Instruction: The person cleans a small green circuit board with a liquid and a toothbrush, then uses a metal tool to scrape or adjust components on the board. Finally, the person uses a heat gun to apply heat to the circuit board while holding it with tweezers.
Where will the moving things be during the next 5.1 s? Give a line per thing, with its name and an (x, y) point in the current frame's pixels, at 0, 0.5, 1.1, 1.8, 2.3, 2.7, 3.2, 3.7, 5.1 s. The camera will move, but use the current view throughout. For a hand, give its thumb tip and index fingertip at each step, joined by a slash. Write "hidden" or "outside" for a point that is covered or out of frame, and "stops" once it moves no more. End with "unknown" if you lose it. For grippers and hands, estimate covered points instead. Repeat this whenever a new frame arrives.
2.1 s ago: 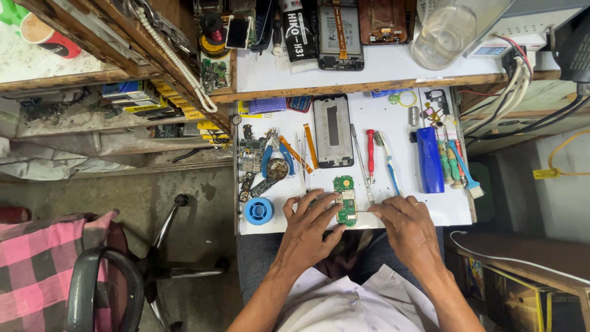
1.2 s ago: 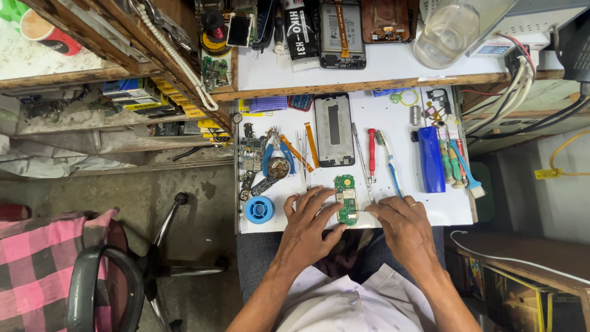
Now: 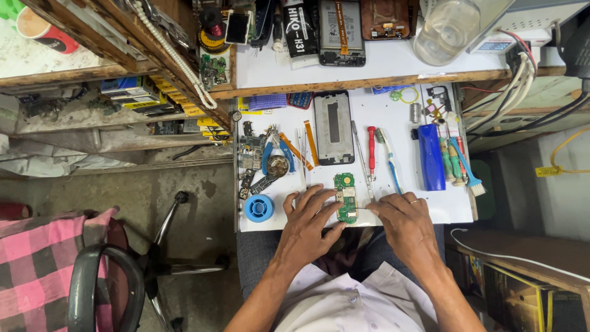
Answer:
thin metal scraping tool: (360, 208) (359, 209) (359, 210) (364, 214) (363, 218) (363, 215) (360, 209) (362, 209) (368, 223)
right hand: (380, 215)/(371, 206) (378, 215)/(367, 207) (378, 217)/(367, 207) (384, 221)/(375, 212) (382, 225)/(373, 215) (384, 224)/(375, 213) (379, 216)/(369, 207) (382, 215)/(372, 206) (372, 237)/(375, 227)

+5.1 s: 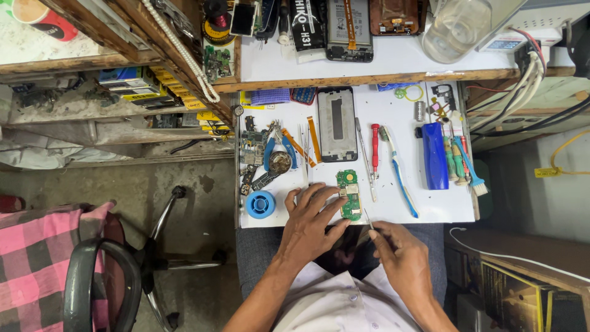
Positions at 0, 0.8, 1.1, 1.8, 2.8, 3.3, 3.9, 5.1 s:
thin metal scraping tool: (369, 221) (364, 224) (364, 225) (355, 227) (354, 227) (355, 227) (374, 210) hidden
left hand: (347, 224)/(344, 201) (348, 224)/(343, 200) (348, 224)/(344, 201) (345, 222)/(345, 201) (343, 223)/(344, 202) (344, 223)/(345, 202) (344, 222)/(344, 201) (334, 235)/(330, 230)
right hand: (372, 235)/(375, 225) (365, 237)/(368, 233) (365, 238)/(368, 234) (354, 237)/(356, 234) (351, 237)/(356, 230) (352, 237)/(356, 228) (375, 224)/(377, 209) (332, 172)/(330, 163)

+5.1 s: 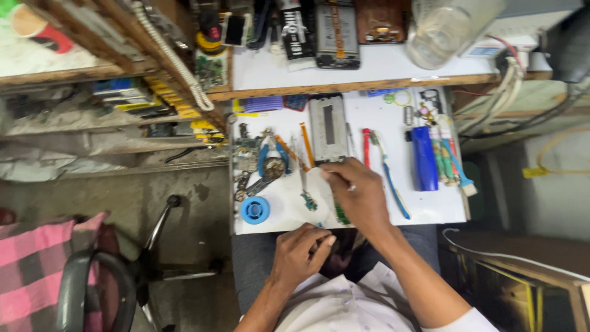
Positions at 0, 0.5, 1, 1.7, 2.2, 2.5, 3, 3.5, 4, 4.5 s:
black and yellow heat gun: (572, 51) (572, 51) (572, 51) (572, 51) (572, 51) (572, 51) (572, 51) outside outside outside
left hand: (330, 239)/(326, 234) (333, 240)/(330, 235) (329, 238)/(326, 233) (327, 230)/(324, 220) (333, 230)/(331, 213) (332, 228)/(330, 213) (327, 231)/(325, 217) (327, 234)/(325, 223) stops
right hand: (326, 177)/(324, 167) outside outside unknown

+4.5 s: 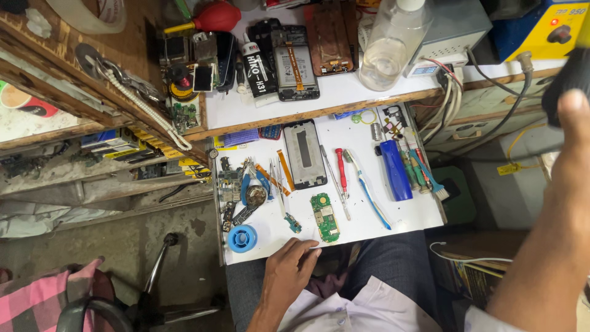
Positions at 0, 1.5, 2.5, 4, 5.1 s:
black and yellow heat gun: (573, 78) (439, 247) (447, 269) (434, 264) (395, 219)
left hand: (317, 253)/(314, 244) (451, 266)/(454, 265) (298, 217)/(319, 194) (280, 222)/(311, 189) (334, 246)/(317, 197)
right hand: (564, 101)/(563, 91) (423, 265)/(492, 236) (497, 269)/(470, 242) (435, 264)/(458, 228) (376, 222)/(392, 199)

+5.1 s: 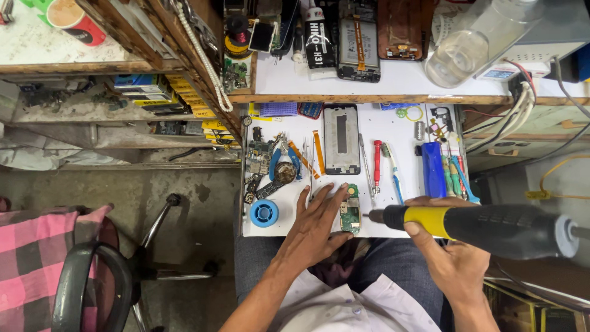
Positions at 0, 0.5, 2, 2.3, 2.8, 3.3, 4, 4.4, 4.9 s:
black and yellow heat gun: (470, 226) (457, 215) (453, 209) (458, 216) (462, 216) (461, 218) (447, 214) (447, 216) (441, 213)
left hand: (349, 238)/(343, 186) (350, 239)/(343, 186) (328, 214)/(315, 176) (325, 212)/(314, 176) (324, 213)/(317, 180) (323, 207)/(317, 177) stops
right hand: (409, 224)/(432, 203) (398, 218)/(410, 200) (397, 214)/(407, 200) (401, 217)/(419, 199) (402, 218)/(421, 200) (403, 218)/(426, 197) (393, 216)/(412, 197) (394, 217)/(415, 199) (390, 217)/(404, 201)

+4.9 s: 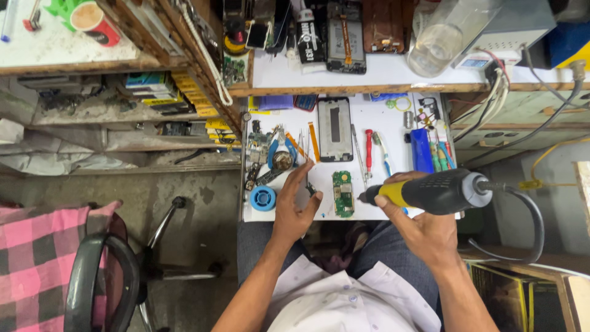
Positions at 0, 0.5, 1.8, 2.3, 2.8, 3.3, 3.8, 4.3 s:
black and yellow heat gun: (427, 193) (431, 195) (424, 206) (415, 199) (417, 198) (420, 192) (428, 194) (439, 196)
right hand: (381, 199)/(393, 183) (379, 201)/(392, 186) (378, 209)/(390, 196) (374, 205)/(387, 188) (375, 202)/(386, 186) (377, 198)/(390, 180) (382, 199)/(397, 182) (391, 200)/(409, 182)

